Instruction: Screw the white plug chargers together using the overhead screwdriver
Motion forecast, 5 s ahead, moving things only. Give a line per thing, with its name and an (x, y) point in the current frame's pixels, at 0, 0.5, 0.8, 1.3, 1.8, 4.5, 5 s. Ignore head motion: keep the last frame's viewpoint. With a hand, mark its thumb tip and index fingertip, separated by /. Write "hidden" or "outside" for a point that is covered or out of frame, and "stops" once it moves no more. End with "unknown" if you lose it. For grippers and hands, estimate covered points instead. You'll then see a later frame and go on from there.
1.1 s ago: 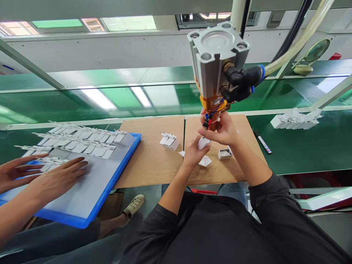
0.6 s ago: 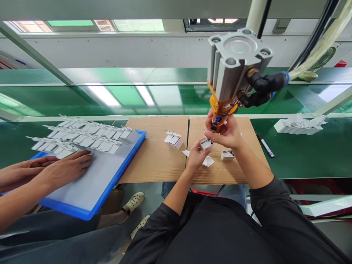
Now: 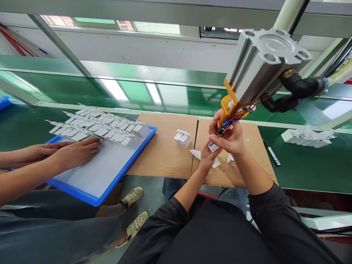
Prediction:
orange and silver overhead pneumatic screwdriver: (250, 82) (252, 82) (252, 82) (253, 83) (253, 82) hidden (257, 103)
white plug charger: (213, 147) (212, 145) (213, 146) (213, 146) (213, 147) (205, 143) (205, 143)
left hand: (223, 146)/(219, 139) (224, 146)/(217, 138) (224, 146)/(217, 138) (224, 146)/(217, 138) (223, 146)/(217, 138) (231, 160)/(231, 150) (231, 161)/(230, 152)

